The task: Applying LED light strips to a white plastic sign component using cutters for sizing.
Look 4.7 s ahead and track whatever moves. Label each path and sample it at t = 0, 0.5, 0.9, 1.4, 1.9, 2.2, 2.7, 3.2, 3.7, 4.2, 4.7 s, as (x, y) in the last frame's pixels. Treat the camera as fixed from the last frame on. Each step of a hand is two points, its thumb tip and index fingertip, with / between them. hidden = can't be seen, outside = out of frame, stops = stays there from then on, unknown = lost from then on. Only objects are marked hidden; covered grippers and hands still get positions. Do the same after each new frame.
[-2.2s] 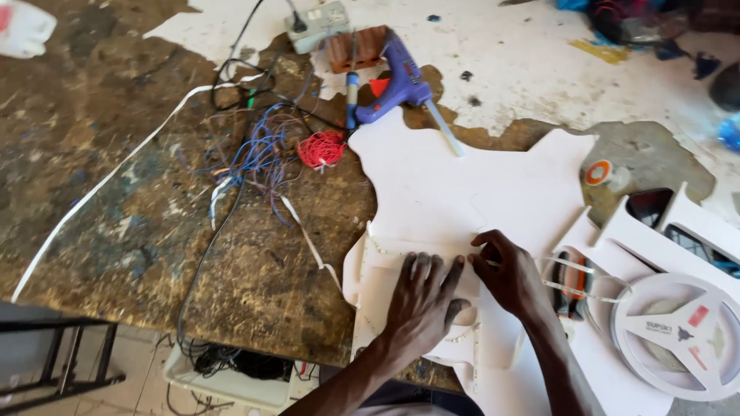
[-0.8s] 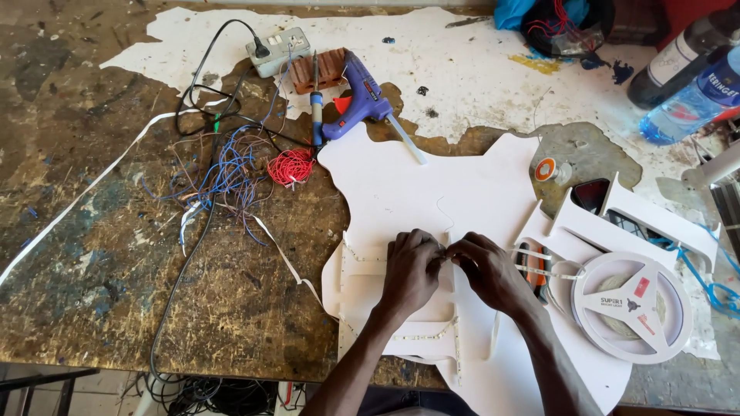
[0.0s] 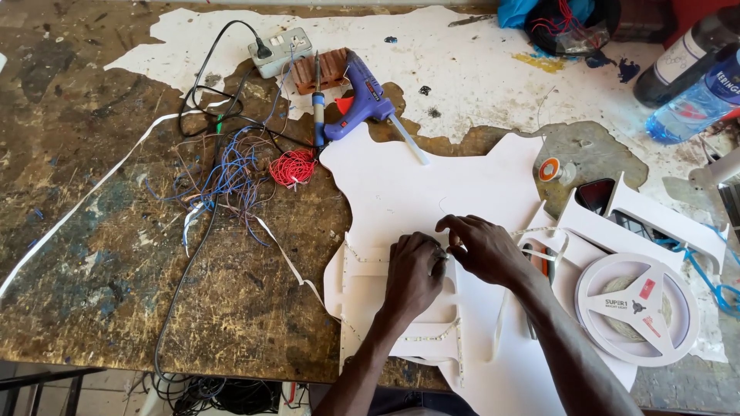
white plastic sign letter piece: (401, 303) (400, 303) (400, 301) (397, 318) (388, 309) stops
white LED strip: (449, 253) (448, 252) (450, 248) (431, 238) (431, 227) (414, 209) (404, 235) (401, 239) stops
white LED strip reel: (637, 309) (637, 309) (637, 309) (637, 309) (619, 292) (609, 291) stops
left hand: (441, 263)/(441, 259) (430, 272)/(447, 265) (435, 270)/(442, 265) (428, 257)/(422, 243) (396, 240)/(393, 238) (397, 241)/(395, 240) (398, 245)/(397, 240) (397, 242)/(399, 238) stops
right hand: (452, 249)/(442, 231) (451, 250)/(442, 234) (452, 245)/(448, 226) (441, 234)/(433, 231) (528, 209)/(520, 198) (475, 238)/(453, 212) (420, 231)/(408, 224) (417, 251)/(404, 245) (421, 253)/(403, 240) (421, 253)/(403, 245) (422, 257)/(404, 248)

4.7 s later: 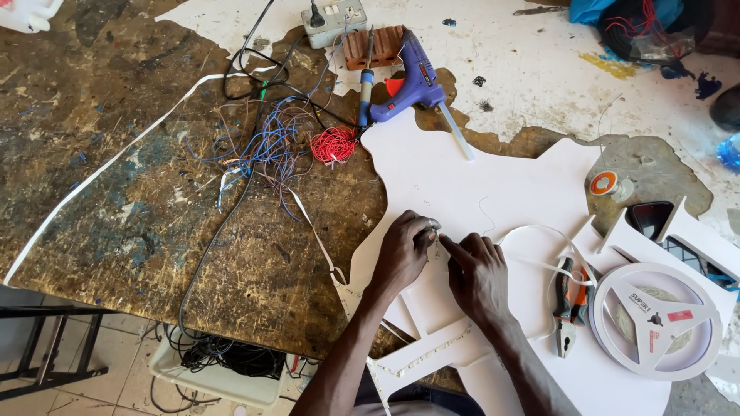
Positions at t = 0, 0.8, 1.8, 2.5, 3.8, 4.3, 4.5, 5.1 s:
left hand: (434, 233)/(438, 229) (431, 232)/(436, 233) (435, 241)/(437, 237) (434, 240)/(433, 238) (431, 233)/(435, 237) (429, 237)/(434, 242) (428, 238)/(433, 241) (428, 236)/(421, 236)
right hand: (459, 254)/(441, 243) (458, 254)/(438, 239) (456, 253)/(442, 237) (444, 243)/(439, 237) (443, 258)/(435, 249) stops

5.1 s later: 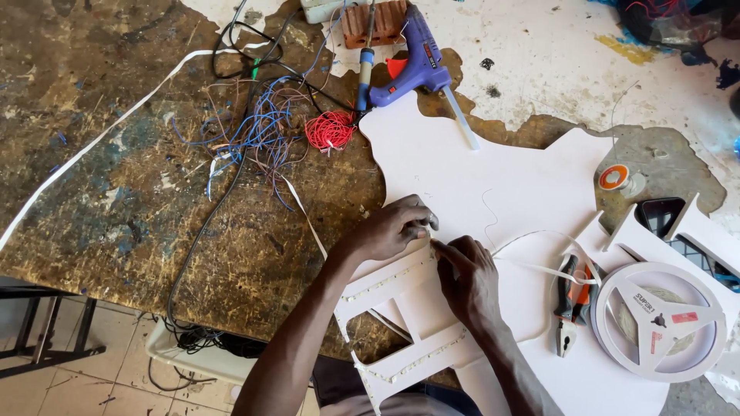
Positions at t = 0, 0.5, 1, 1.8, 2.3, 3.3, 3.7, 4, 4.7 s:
white plastic sign letter piece: (407, 317) (409, 317) (410, 319) (408, 318) (406, 317) (419, 305) (421, 306) (427, 308) (428, 304)
white LED strip: (430, 236) (431, 240) (435, 247) (433, 247) (435, 255) (456, 248) (449, 248) (435, 243) (440, 244)
left hand: (429, 233)/(422, 233) (429, 238)/(431, 241) (427, 237)/(424, 243) (427, 234)/(423, 244) (395, 239)/(434, 244) (417, 253)/(418, 240) (421, 253)/(422, 235) (427, 256)/(421, 241) (427, 247)/(432, 238)
right hand: (442, 256)/(432, 249) (442, 256)/(431, 250) (446, 265)/(440, 262) (443, 267)/(435, 265) (457, 287)/(438, 257) (498, 259)/(490, 260) (500, 265)/(491, 254) (446, 242)/(442, 245) (455, 249)/(447, 251)

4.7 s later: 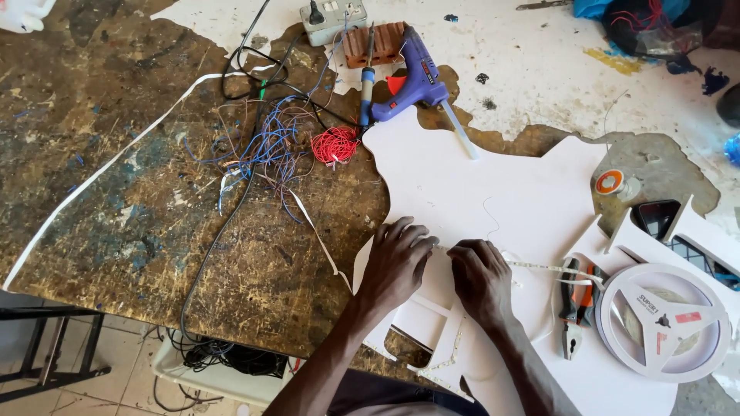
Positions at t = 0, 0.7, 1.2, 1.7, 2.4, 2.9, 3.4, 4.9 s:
white plastic sign letter piece: (432, 307) (430, 304) (429, 303) (461, 293) stops
white LED strip: (443, 248) (438, 243) (441, 244) (462, 234) (458, 237) (456, 236) (456, 236) (445, 237)
white LED strip reel: (663, 321) (663, 321) (663, 321) (663, 321) (662, 348) (655, 345) stops
orange and black pliers: (575, 306) (575, 306) (575, 306) (575, 306) (584, 313) (527, 272) (473, 291) (461, 258)
left hand: (430, 251)/(434, 243) (428, 245)/(427, 239) (428, 251)/(429, 242) (434, 239)/(430, 235) (439, 243)/(439, 240) stops
right hand: (457, 253)/(449, 255) (456, 253)/(445, 247) (457, 252)/(447, 247) (485, 240)/(481, 225) (582, 331)/(569, 314) (527, 274)/(515, 257) (472, 301)/(460, 289) (462, 271)/(452, 245)

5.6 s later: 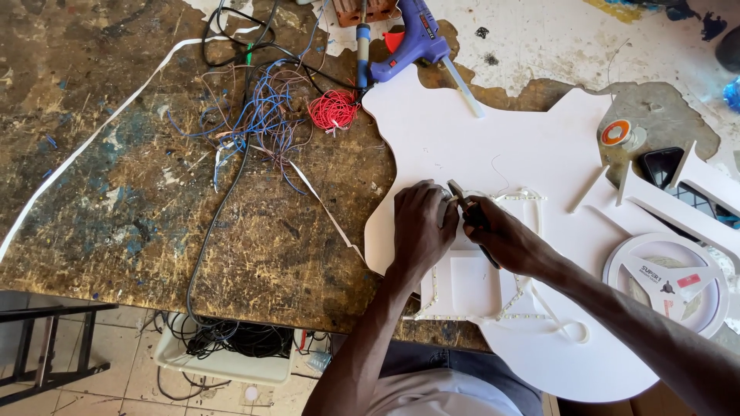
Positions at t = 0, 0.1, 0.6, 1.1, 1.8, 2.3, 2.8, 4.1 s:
orange and black pliers: (473, 220) (473, 219) (473, 219) (472, 220) (474, 210) (473, 210) (472, 211) (499, 246)
right hand: (470, 240)/(456, 209) (470, 240)/(457, 210) (472, 234)/(462, 211) (473, 231)/(457, 210) (477, 228)/(466, 204) (477, 229)/(464, 208) (470, 231)/(463, 208) (509, 223)/(501, 207)

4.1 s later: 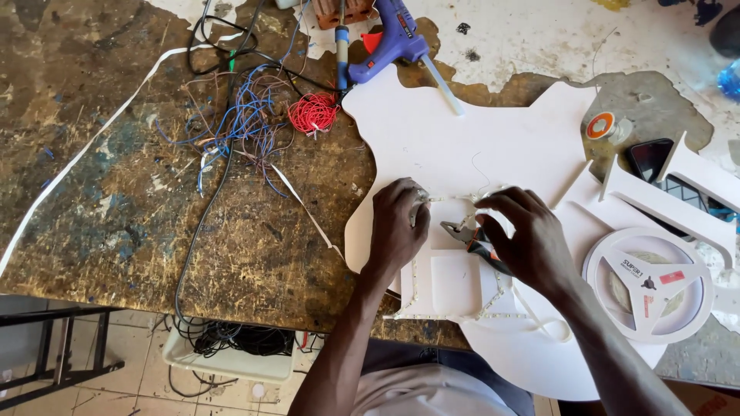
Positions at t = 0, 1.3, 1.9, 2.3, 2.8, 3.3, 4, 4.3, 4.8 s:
white LED strip: (445, 199) (430, 197) (428, 197) (431, 196) (431, 197) (452, 197) (450, 199) (455, 199) (460, 194)
left hand: (423, 207)/(425, 196) (423, 203)/(425, 196) (423, 208)/(424, 203) (417, 213)/(424, 201) (420, 211)/(424, 201) (421, 222)/(426, 204) (430, 213)/(432, 199) (434, 204)/(435, 202) (435, 200)/(436, 201)
right hand: (485, 221)/(476, 205) (453, 200)/(439, 209) (449, 216)/(436, 210) (445, 197)/(440, 198) (443, 197)/(441, 200) (493, 212)/(481, 203) (488, 250)/(484, 219) (513, 210)/(513, 194) (501, 207)/(501, 190)

